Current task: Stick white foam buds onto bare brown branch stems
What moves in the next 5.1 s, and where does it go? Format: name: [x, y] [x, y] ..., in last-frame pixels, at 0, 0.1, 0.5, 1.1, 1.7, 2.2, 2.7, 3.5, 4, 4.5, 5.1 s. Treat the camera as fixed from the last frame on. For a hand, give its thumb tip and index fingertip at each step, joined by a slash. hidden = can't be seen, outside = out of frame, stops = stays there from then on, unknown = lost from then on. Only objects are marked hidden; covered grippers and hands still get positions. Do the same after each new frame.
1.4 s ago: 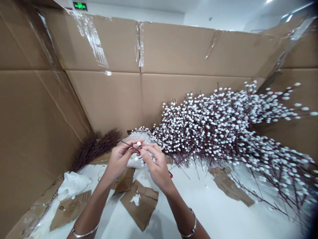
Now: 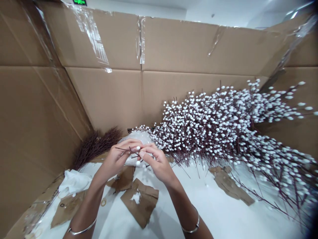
brown branch stem with white buds: [140, 155] [140, 155] [144, 152] [148, 150] [147, 152] [147, 152] [147, 152] [147, 152] [147, 152] [144, 152] [147, 158]
white foam bud: [138, 148] [138, 148] [142, 144] [148, 142] [147, 144] [146, 144] [146, 144] [146, 143] [145, 143] hidden hidden
left hand: [135, 149]/[144, 149] [135, 149]/[145, 149] [131, 143]/[135, 142] [129, 152]/[129, 153] [140, 145]/[139, 144] [141, 146]/[140, 146] [141, 147]/[139, 147] [140, 148]/[140, 147] [141, 147]/[139, 147] [128, 142]/[130, 142] [130, 145]/[131, 145]
right hand: [140, 152]/[136, 160] [140, 152]/[136, 159] [144, 148]/[137, 152] [148, 146]/[143, 150] [147, 149]/[145, 155] [147, 149]/[145, 155] [147, 148]/[145, 154] [146, 148]/[144, 154] [145, 147]/[142, 152] [145, 147]/[140, 152] [143, 148]/[138, 149]

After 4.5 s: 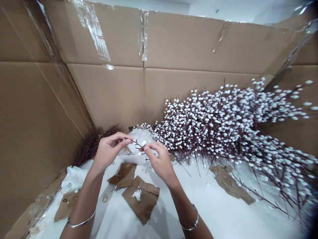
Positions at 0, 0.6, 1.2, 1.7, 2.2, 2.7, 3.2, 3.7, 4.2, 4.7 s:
brown branch stem with white buds: [146, 150] [149, 157] [152, 154] [154, 155] [153, 154] stops
left hand: [130, 140]/[132, 140] [132, 143]/[133, 143] [131, 156]/[131, 153] [130, 145]/[130, 146] [142, 143]/[143, 140] [143, 145]/[145, 143] [142, 145]/[145, 145] stops

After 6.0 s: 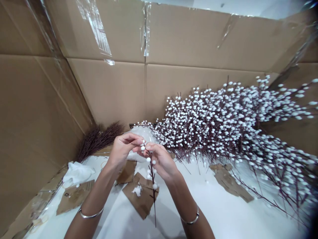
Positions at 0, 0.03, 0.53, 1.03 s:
brown branch stem with white buds: [153, 176] [153, 176] [153, 177] [155, 153]
white foam bud: [143, 148] [143, 148] [142, 148] [152, 136]
left hand: [143, 141]/[141, 141] [143, 141]/[141, 141] [143, 143]/[141, 143] [129, 130]/[133, 132]
right hand: [147, 148]/[148, 151] [147, 148]/[148, 151] [145, 148]/[147, 152] [156, 137]/[153, 141]

